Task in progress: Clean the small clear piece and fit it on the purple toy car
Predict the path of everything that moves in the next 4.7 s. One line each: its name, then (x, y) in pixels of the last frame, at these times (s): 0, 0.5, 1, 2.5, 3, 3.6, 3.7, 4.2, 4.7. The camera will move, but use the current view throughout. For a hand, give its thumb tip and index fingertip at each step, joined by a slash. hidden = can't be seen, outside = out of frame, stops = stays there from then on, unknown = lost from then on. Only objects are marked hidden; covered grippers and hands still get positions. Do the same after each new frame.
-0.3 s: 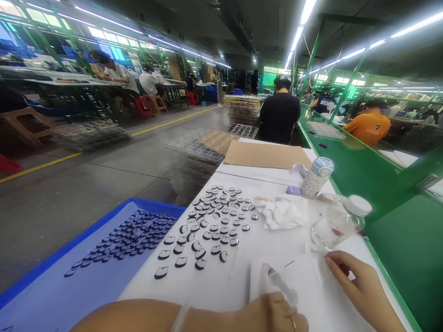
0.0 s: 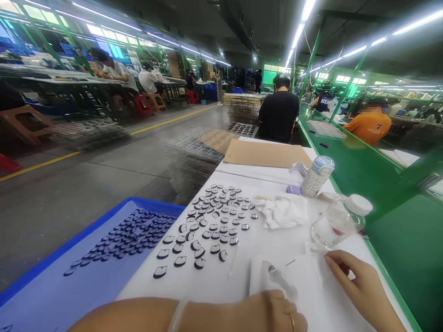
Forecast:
thin metal pin: (290, 262) (290, 262) (290, 262) hidden (285, 244) (285, 245) (285, 245) (288, 245) (284, 247)
right hand: (328, 262)/(325, 263) (327, 262)/(325, 264) (308, 291)/(301, 253) (293, 249)/(288, 256) (289, 240)/(285, 242) (287, 240)/(285, 244) (288, 239)/(287, 243) (292, 236)/(292, 241) (285, 238)/(288, 244)

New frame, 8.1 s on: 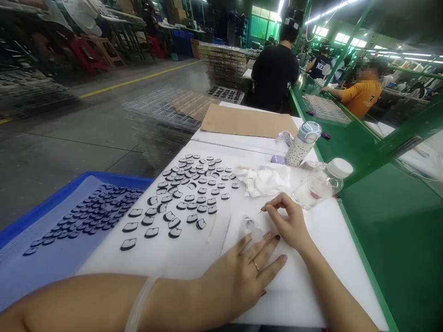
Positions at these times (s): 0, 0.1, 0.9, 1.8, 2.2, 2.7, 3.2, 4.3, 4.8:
left hand: (269, 281)/(284, 257) (270, 282)/(285, 257) (269, 284)/(284, 257) (270, 285)/(284, 256) (270, 285)/(284, 258) (276, 284)/(288, 259) (274, 277)/(286, 260) (272, 271)/(285, 258) (275, 277)/(286, 259)
right hand: (269, 206)/(268, 211) (269, 206)/(268, 211) (267, 207)/(265, 212) (261, 210)/(261, 215) (276, 209)/(274, 215) (272, 227)/(268, 232) (269, 231)/(265, 239) stops

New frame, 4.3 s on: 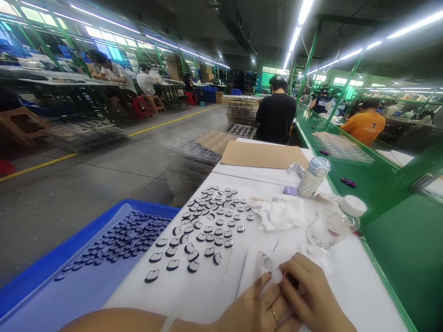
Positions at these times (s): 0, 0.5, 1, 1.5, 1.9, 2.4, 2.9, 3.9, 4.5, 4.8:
left hand: (292, 326)/(305, 309) outside/(307, 309) (293, 327)/(307, 309) (293, 329)/(306, 309) (295, 329)/(307, 308) (294, 329)/(306, 308) outside/(306, 310) (287, 319)/(289, 321) (285, 320)/(285, 326) (283, 317)/(282, 329)

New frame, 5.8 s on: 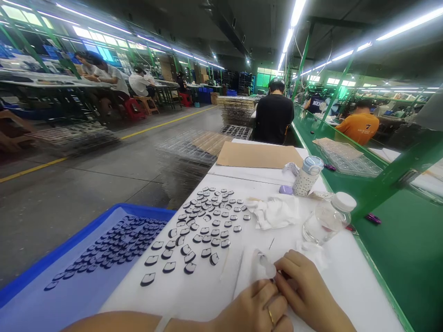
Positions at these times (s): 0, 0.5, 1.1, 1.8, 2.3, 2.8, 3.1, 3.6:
left hand: (282, 315)/(277, 325) (283, 318)/(276, 326) (281, 317)/(278, 325) (283, 318)/(276, 323) (281, 325)/(273, 321) (281, 323)/(273, 321) (281, 324)/(275, 319) (280, 327)/(272, 323)

